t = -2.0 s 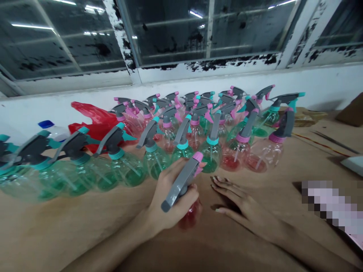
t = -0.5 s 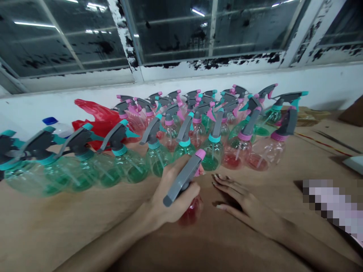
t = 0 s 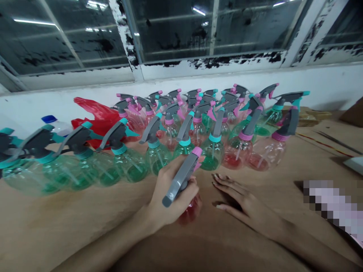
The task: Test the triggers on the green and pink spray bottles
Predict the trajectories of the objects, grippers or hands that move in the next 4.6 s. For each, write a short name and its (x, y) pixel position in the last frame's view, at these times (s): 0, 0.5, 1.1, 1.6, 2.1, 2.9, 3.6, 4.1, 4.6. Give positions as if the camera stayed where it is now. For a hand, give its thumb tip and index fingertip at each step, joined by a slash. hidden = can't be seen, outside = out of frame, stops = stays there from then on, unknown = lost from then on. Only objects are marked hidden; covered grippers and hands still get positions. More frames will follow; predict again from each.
left hand: (192, 180)/(199, 179) (192, 181)/(202, 166) (194, 181)/(198, 178) (192, 180)/(193, 179) (192, 180)/(202, 168) (195, 178)/(201, 170) (193, 180)/(199, 178) unknown

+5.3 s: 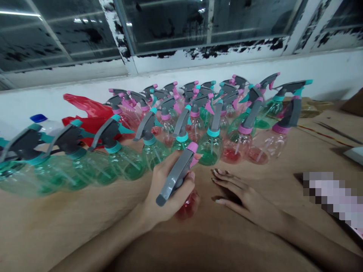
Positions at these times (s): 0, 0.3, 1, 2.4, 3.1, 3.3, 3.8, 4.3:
pink spray bottle: (184, 190) (183, 190) hidden (223, 190) (358, 143) (328, 132) (304, 130) (308, 136)
right hand: (221, 201)/(213, 179) (221, 201)/(213, 179) (221, 201)/(214, 179) (222, 229)/(217, 180) (338, 160)/(346, 137) (316, 145)/(324, 126) (297, 143)/(299, 125) (358, 158)/outside

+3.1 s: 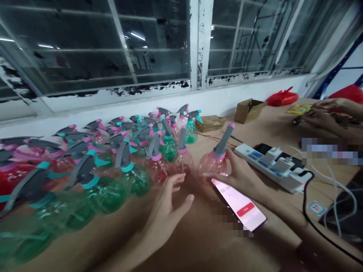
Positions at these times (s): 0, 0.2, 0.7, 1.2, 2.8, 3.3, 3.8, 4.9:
pink spray bottle: (216, 159) (212, 151) (204, 150) (205, 156) stops
left hand: (189, 196)/(184, 179) (187, 194)/(186, 184) (185, 194)/(185, 188) (161, 212)/(164, 205) unknown
right hand: (209, 175)/(213, 156) (207, 162)/(211, 146) (201, 161)/(203, 146) (215, 171)/(221, 152) outside outside outside outside/(93, 248)

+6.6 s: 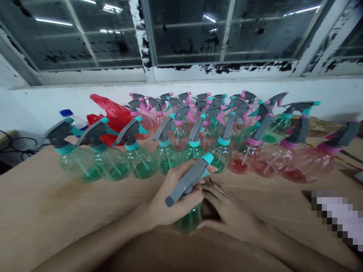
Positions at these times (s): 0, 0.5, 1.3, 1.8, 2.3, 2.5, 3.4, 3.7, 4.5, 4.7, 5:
left hand: (200, 191)/(215, 173) (201, 190)/(214, 172) (200, 191)/(216, 174) (202, 189)/(216, 175) (203, 189)/(216, 177) (202, 190)/(216, 182) (200, 190)/(216, 174) (201, 189)/(216, 172) (210, 201)/(216, 173) (208, 197)/(215, 174) (208, 193)/(211, 188)

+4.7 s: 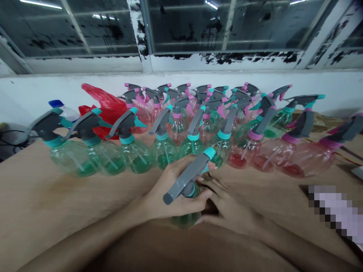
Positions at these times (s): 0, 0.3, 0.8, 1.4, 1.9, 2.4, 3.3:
left hand: (206, 192)/(214, 169) (206, 189)/(209, 184) (209, 194)/(218, 171) (207, 193)/(219, 175) (195, 191)/(219, 172) (190, 188)/(211, 175) (198, 182)/(206, 172)
right hand: (199, 221)/(193, 185) (200, 221)/(193, 184) (200, 221)/(193, 185) (200, 220)/(193, 185) (201, 222)/(194, 187) (204, 212)/(197, 181) (204, 210)/(199, 181)

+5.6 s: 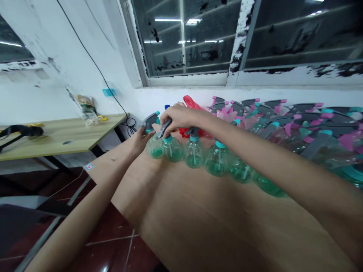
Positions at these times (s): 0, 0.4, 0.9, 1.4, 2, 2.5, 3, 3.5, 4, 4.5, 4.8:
green spray bottle: (171, 144) (168, 156) (215, 186) (354, 246) outside (338, 232) (317, 217) (310, 216) (309, 215) (314, 218) (312, 216)
right hand: (164, 135)/(164, 130) (160, 143)/(164, 138) (206, 172)/(214, 168) outside/(342, 221) outside outside (332, 242)/(321, 212) (322, 250)/(311, 215) stops

